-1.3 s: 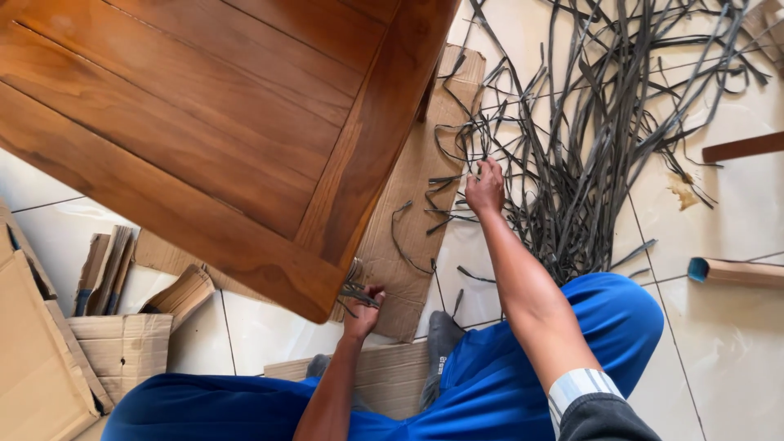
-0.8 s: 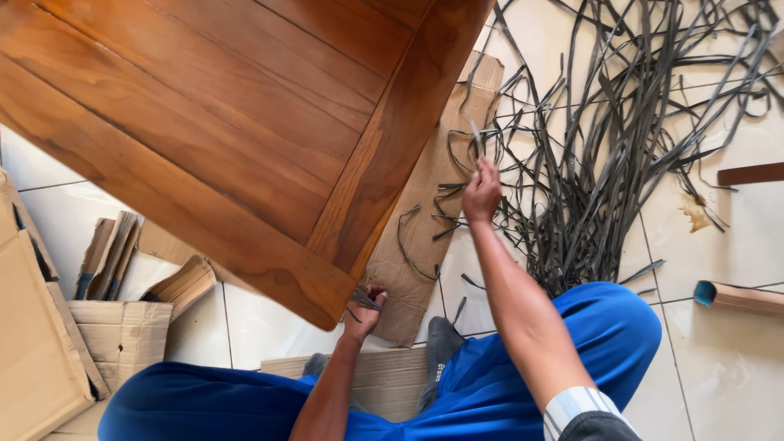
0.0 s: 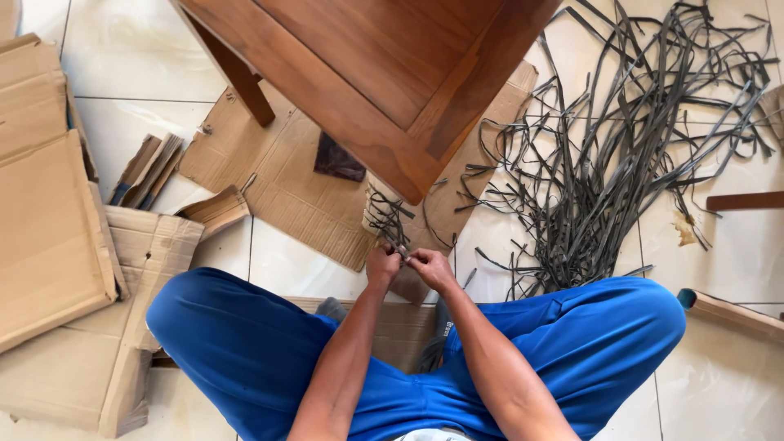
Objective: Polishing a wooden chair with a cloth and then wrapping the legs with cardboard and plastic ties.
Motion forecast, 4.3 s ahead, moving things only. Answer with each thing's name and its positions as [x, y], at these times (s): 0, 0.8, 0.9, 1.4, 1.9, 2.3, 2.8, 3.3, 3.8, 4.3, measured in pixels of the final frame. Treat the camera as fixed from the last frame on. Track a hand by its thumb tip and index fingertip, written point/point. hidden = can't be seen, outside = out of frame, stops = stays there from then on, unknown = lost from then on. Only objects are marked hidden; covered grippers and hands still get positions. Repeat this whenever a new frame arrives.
short dark plastic tie: [404, 256] [385, 230] [385, 231] [386, 237] [387, 244] [384, 249] stops
left hand: [401, 250]/[397, 252] [362, 228]/[360, 208] [358, 224]/[363, 198] [357, 214]/[360, 213] [365, 232]/[365, 233] [361, 245]/[361, 245] [380, 246]/[377, 245] [386, 248]/[383, 247] [382, 252]/[380, 248] [374, 259]/[376, 257]
right hand: [406, 261]/[407, 258] [408, 232]/[410, 232] [406, 229]/[408, 229] [406, 221]/[406, 219] [393, 243]/[400, 243] [396, 257]/[391, 250] [391, 258]/[389, 256] [386, 262]/[386, 258] [386, 257]/[388, 254] [390, 261]/[391, 263]

